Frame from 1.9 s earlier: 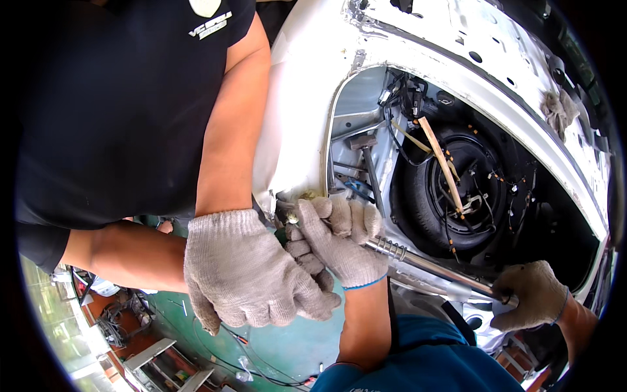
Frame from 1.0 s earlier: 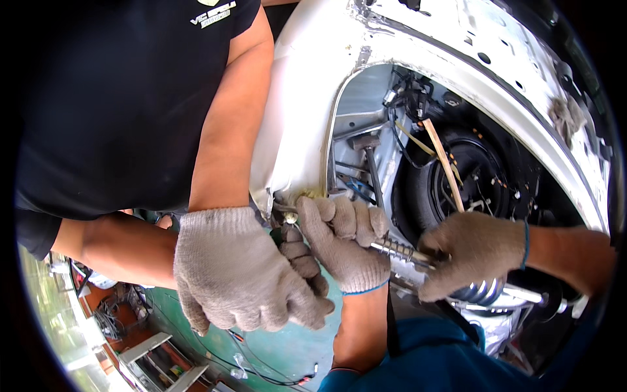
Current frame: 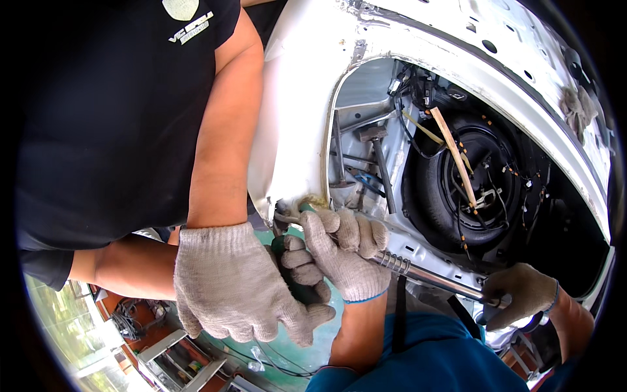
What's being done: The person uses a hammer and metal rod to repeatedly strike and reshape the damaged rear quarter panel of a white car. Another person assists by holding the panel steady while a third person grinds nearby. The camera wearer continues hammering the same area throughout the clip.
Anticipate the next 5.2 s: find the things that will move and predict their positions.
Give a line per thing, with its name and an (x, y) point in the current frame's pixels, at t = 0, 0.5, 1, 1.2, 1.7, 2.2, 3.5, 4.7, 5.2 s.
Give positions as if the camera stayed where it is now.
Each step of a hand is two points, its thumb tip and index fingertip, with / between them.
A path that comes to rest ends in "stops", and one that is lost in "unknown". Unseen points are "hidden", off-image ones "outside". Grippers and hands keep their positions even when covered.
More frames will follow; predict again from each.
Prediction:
chrome slide hammer with ribbed weight: (431, 277) (455, 276) (453, 286) (453, 285) (479, 276) (502, 261) (494, 205) stops
steel-handled body hammer: (339, 157) (339, 157) (339, 157) (339, 157) (339, 157) (339, 157) (339, 157) (409, 301) (430, 292)
left hand: (301, 217)/(333, 228) (382, 226)/(403, 249) (429, 239)/(434, 242) (421, 255)/(419, 255) (374, 276)/(372, 276) (337, 311)/(338, 311) (335, 306)/(331, 301) (368, 282)/(385, 281) (432, 250)/(423, 234)
right hand: (490, 327)/(491, 302) (512, 308)/(518, 298) (482, 331)/(479, 330) (476, 324)/(474, 322) (479, 305)/(480, 301) (497, 269)/(497, 268) (399, 215)/(399, 209) (417, 325)/(414, 303) (411, 303)/(408, 300)

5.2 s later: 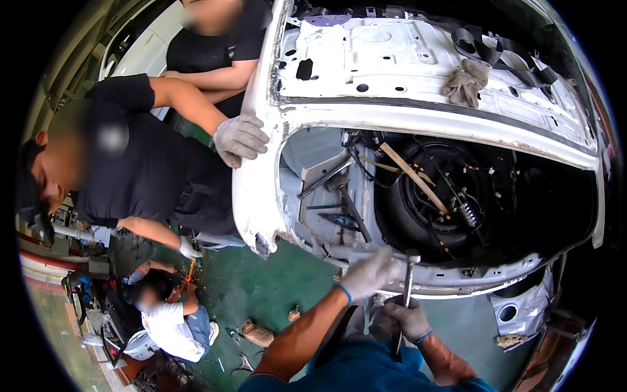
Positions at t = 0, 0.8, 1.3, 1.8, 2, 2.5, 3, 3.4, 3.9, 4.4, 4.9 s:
steel-handled body hammer: (407, 294) (453, 283) (457, 259) (433, 256) (427, 256) (383, 245) (325, 186) (331, 192) (325, 189) (331, 181) (330, 192)
flat-tipped steel chisel rod: (326, 177) (340, 190) (345, 284) (311, 272) (308, 271) (304, 275) (306, 263) (308, 261) stops
left hand: (390, 256)/(383, 248) (351, 190)/(343, 192) (349, 268)/(350, 272) (307, 256)/(312, 260) (301, 251)/(306, 255) (297, 251)/(301, 256) (306, 249)/(313, 256) (309, 247)/(317, 257) (311, 247)/(316, 253) stops
right hand: (390, 307)/(388, 306) (438, 295)/(437, 300) (449, 283)/(449, 282) (423, 288)/(425, 286) (413, 287)/(414, 283) (364, 285)/(361, 276) (285, 233)/(265, 204) (291, 231)/(264, 209) (283, 233)/(259, 207) (276, 236)/(245, 209) (288, 230)/(261, 207)

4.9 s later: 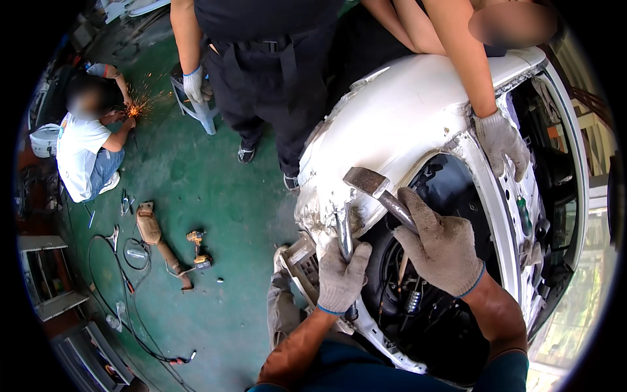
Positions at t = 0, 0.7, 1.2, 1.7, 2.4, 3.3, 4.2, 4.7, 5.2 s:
steel-handled body hammer: (398, 209) (401, 215) (406, 224) (418, 223) (402, 216) (432, 223) (446, 215) (414, 216) (400, 218)
right hand: (403, 234)/(408, 187) (402, 238)/(409, 191) (399, 238)/(407, 197) (402, 236)/(412, 200) (397, 231)/(406, 208) (401, 230)/(412, 208) (403, 231)/(414, 209) (397, 233)/(413, 215) (391, 233)/(408, 216)

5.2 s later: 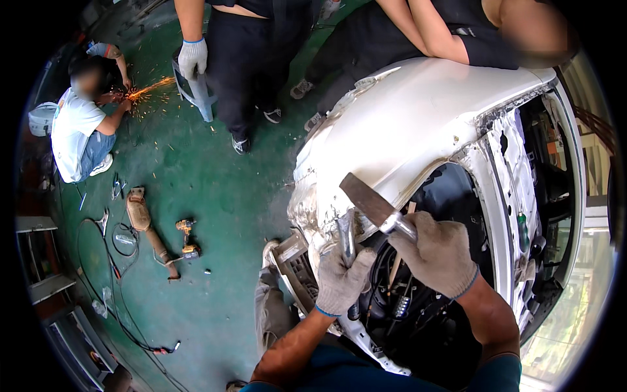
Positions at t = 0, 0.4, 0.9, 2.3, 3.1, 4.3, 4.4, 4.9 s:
steel-handled body hammer: (403, 228) (417, 227) (416, 225) (443, 239) (432, 236) (408, 274) (406, 275) (387, 313)
flat-tipped steel chisel rod: (349, 260) (348, 259) (339, 260) (340, 257) (346, 258) (341, 271) (342, 273) (343, 307)
left hand: (370, 251)/(357, 265) (368, 250)/(357, 265) (364, 252)/(350, 261) (364, 251)/(351, 262) (368, 251)/(359, 261) (357, 254)/(354, 272) (357, 253)/(354, 272) (358, 286)/(351, 301)
right hand: (392, 243)/(411, 226) (393, 242)/(411, 227) (396, 240)/(412, 226) (399, 242)/(418, 229) (393, 241)/(414, 230) (391, 290)/(395, 286) (389, 292)/(392, 289) (379, 332)/(377, 320)

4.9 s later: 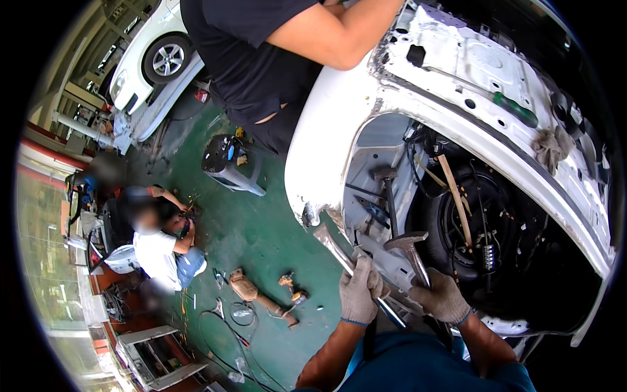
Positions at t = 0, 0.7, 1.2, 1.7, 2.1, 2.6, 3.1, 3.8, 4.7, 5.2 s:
steel-handled body hammer: (419, 270) (365, 298) (312, 281) (296, 283) (309, 283) (334, 314) (377, 323) (362, 325) (386, 303) (381, 308)
flat-tipped steel chisel rod: (358, 276) (267, 250) (277, 191) (280, 193) (279, 191) (281, 252) (331, 271) (323, 257) (334, 258) (333, 261)
left hand: (361, 255)/(367, 270) (280, 237)/(279, 231) (298, 187)/(291, 191) (302, 190)/(291, 192) (295, 186)/(290, 192) (286, 226)/(294, 244) (331, 243)/(342, 254) (336, 234)/(343, 242) (339, 233)/(345, 245) (342, 235)/(345, 240)
right hand: (411, 291)/(417, 281) (362, 282)/(352, 286) (309, 261)/(310, 258) (294, 254)/(295, 259) (308, 260)/(315, 261) (311, 318)/(326, 306) (356, 340)/(361, 317) (350, 350)/(356, 310) (364, 329)/(365, 311) (361, 335)/(367, 318)

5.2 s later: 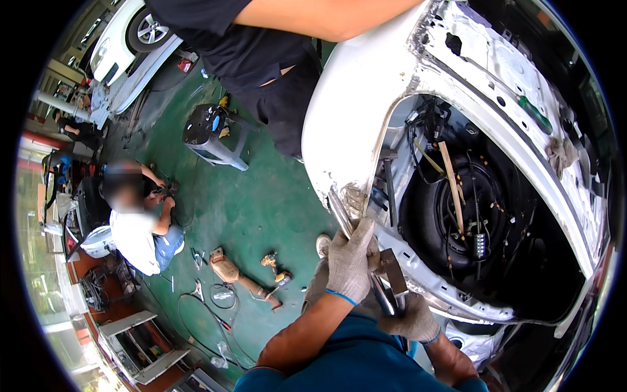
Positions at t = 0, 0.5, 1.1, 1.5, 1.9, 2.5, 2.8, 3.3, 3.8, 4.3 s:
steel-handled body hammer: (400, 296) (390, 297) (383, 289) (384, 289) (413, 315) (430, 300) (430, 293) (414, 307) (392, 323) (429, 301)
flat-tipped steel chisel rod: (358, 248) (347, 250) (344, 242) (342, 234) (365, 257) (343, 285) (314, 297) (318, 280) (358, 263) (432, 229)
left hand: (370, 220)/(369, 225) (363, 216)/(364, 229) (361, 216)/(361, 227) (360, 218)/(358, 224) (385, 253)/(389, 259) (344, 282)/(356, 295) (301, 288)/(314, 299) (301, 271)/(312, 279) (362, 264)/(363, 270) (338, 76)/(323, 55)
right hand: (382, 326)/(385, 307) (374, 325)/(380, 306) (371, 306)/(374, 292) (375, 315)/(376, 291) (404, 338)/(400, 312) (423, 306)/(417, 300) (422, 299)/(423, 299) (406, 314)/(408, 310) (377, 330)/(377, 299) (410, 311)/(416, 294)

